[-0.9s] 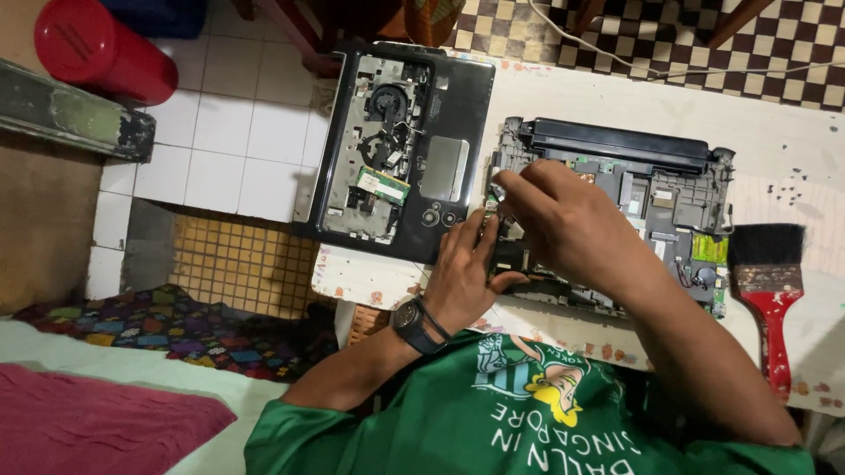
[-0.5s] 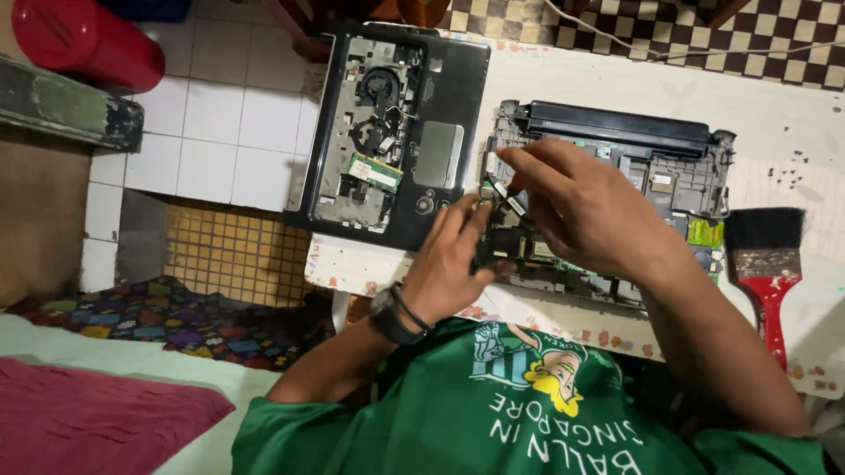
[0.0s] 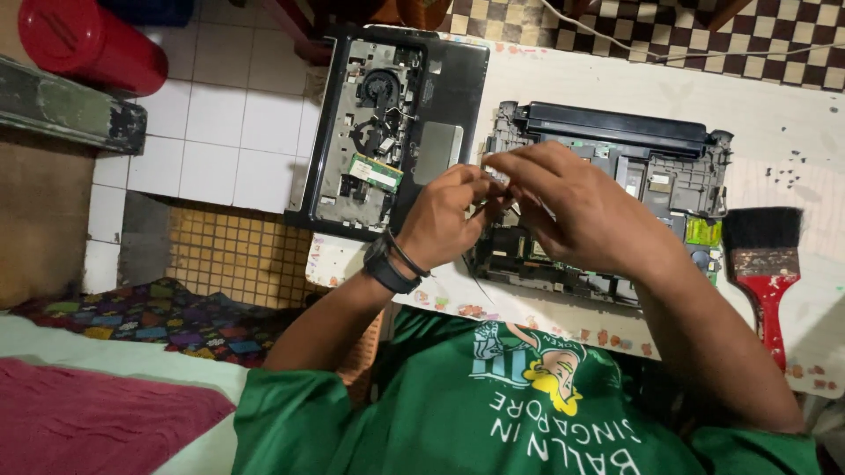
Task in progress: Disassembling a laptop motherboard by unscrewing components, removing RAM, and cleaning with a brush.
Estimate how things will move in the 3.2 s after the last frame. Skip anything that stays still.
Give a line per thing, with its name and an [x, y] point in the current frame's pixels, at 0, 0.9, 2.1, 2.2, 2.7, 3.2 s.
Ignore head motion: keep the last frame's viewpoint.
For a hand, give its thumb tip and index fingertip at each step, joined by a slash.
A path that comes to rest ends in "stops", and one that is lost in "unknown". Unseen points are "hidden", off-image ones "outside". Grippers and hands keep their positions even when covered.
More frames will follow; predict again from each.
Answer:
left hand: [504, 203]/[500, 200] [514, 201]/[508, 189] [513, 205]/[508, 175] [502, 204]/[508, 167] [498, 198]/[505, 135] [497, 199]/[503, 145]
right hand: [520, 196]/[491, 170] [520, 205]/[495, 172] [517, 197]/[501, 150] stops

